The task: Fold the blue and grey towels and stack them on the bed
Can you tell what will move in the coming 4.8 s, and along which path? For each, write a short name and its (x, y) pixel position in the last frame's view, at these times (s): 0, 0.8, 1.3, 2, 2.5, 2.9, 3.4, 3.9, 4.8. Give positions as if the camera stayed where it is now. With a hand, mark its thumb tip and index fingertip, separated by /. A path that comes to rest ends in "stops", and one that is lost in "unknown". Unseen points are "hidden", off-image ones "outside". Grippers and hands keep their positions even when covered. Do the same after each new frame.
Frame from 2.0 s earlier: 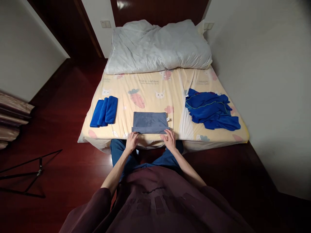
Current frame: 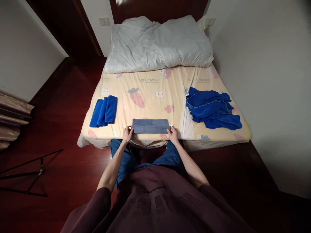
grey towel with white lettering: (151, 127) (150, 126) (150, 126) (151, 129) (151, 128) (151, 126) (151, 127) (151, 127) (129, 115)
left hand: (133, 129)/(132, 127) (144, 136)/(147, 129) (136, 131)/(140, 125) (133, 133)/(135, 128) (133, 125)/(133, 125) (143, 128)/(143, 121) (141, 133)/(141, 128) (137, 126)/(137, 129) (117, 111)/(117, 108)
right hand: (167, 129)/(167, 128) (154, 135)/(151, 129) (163, 132)/(159, 125) (167, 134)/(165, 128) (167, 127)/(167, 127) (157, 129)/(156, 122) (160, 129)/(157, 125) (165, 129)/(162, 124) (136, 129)/(136, 125)

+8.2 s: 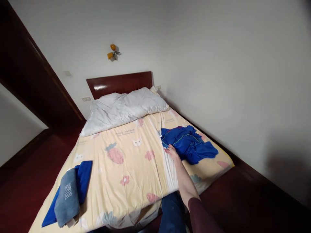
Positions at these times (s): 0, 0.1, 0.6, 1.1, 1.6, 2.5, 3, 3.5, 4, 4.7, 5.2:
blue towel with green trim: (181, 138) (181, 138) (171, 149) (157, 165) (137, 187) (125, 208) (119, 191) (134, 168) (136, 170) (133, 211) (127, 149)

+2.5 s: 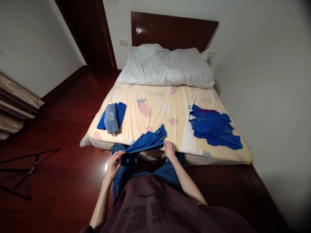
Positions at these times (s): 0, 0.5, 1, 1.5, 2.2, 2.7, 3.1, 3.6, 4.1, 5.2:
blue towel with green trim: (147, 141) (150, 130) (169, 119) (172, 121) (163, 142) (167, 102) (160, 113) (156, 124) stops
left hand: (121, 155)/(126, 153) (118, 122)/(119, 122) (123, 103)/(124, 105) (123, 99)/(123, 101) (116, 105)/(114, 106) (122, 80)/(125, 82) (122, 111)/(126, 112) (123, 137)/(126, 137) (126, 139)/(130, 138) (133, 129)/(129, 123)
right hand: (166, 145)/(162, 142) (198, 122)/(194, 120) (232, 107)/(227, 104) (246, 113)/(241, 110) (229, 127)/(227, 127) (219, 97)/(221, 98) (201, 124)/(199, 123) (191, 145)/(189, 145) (187, 148)/(184, 144) (181, 136)/(184, 131)

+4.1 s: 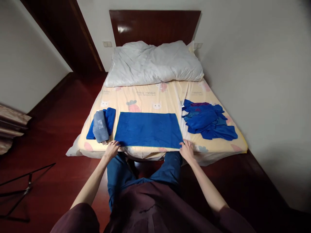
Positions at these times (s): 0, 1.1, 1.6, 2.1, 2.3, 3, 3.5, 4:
left hand: (118, 147)/(122, 145) (125, 134)/(121, 129) (136, 132)/(136, 127) (138, 125)/(136, 120) (129, 123)/(125, 119) (147, 124)/(147, 119) (128, 115)/(123, 111) (126, 128)/(124, 123)
right hand: (182, 147)/(178, 143) (175, 134)/(178, 129) (162, 131)/(161, 126) (155, 124)/(157, 120) (170, 124)/(173, 120) (148, 123)/(147, 119) (173, 116)/(175, 113) (172, 127)/(174, 121)

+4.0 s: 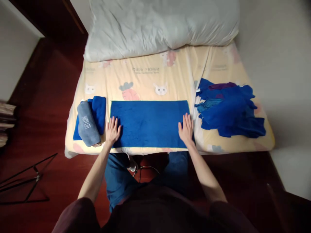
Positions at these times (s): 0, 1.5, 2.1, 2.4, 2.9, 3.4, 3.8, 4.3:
left hand: (120, 126)/(116, 118) (150, 152)/(151, 152) (151, 147)/(151, 147) (151, 146)/(150, 149) (151, 145)/(150, 153) (151, 145)/(149, 153) (151, 146)/(149, 154) (151, 147)/(149, 155)
right hand: (180, 123)/(183, 115) (178, 162)/(175, 159) (177, 156)/(173, 155) (162, 120)/(159, 120) (148, 105)/(149, 105) (147, 101)/(149, 102) (149, 98)/(149, 96) (150, 96)/(149, 95)

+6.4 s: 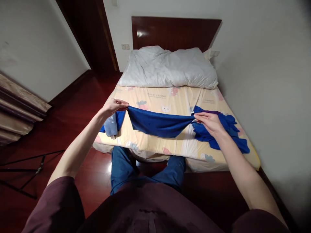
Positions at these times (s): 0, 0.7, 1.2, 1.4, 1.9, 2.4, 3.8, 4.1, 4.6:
blue towel with green trim: (158, 123) (159, 103) (154, 127) (153, 128) (154, 133) (154, 135) (154, 134) (154, 130) (155, 129)
left hand: (130, 106)/(127, 104) (134, 94)/(131, 91) (135, 138)/(133, 137) (135, 137)/(132, 136) (133, 144)/(131, 143) unknown
right hand: (193, 116)/(194, 114) (186, 106)/(188, 106) (172, 142)/(174, 144) (171, 142)/(173, 143) (173, 150)/(175, 151) (169, 127)/(172, 130) (168, 121)/(170, 121) (170, 116)/(170, 116) (165, 119)/(168, 116)

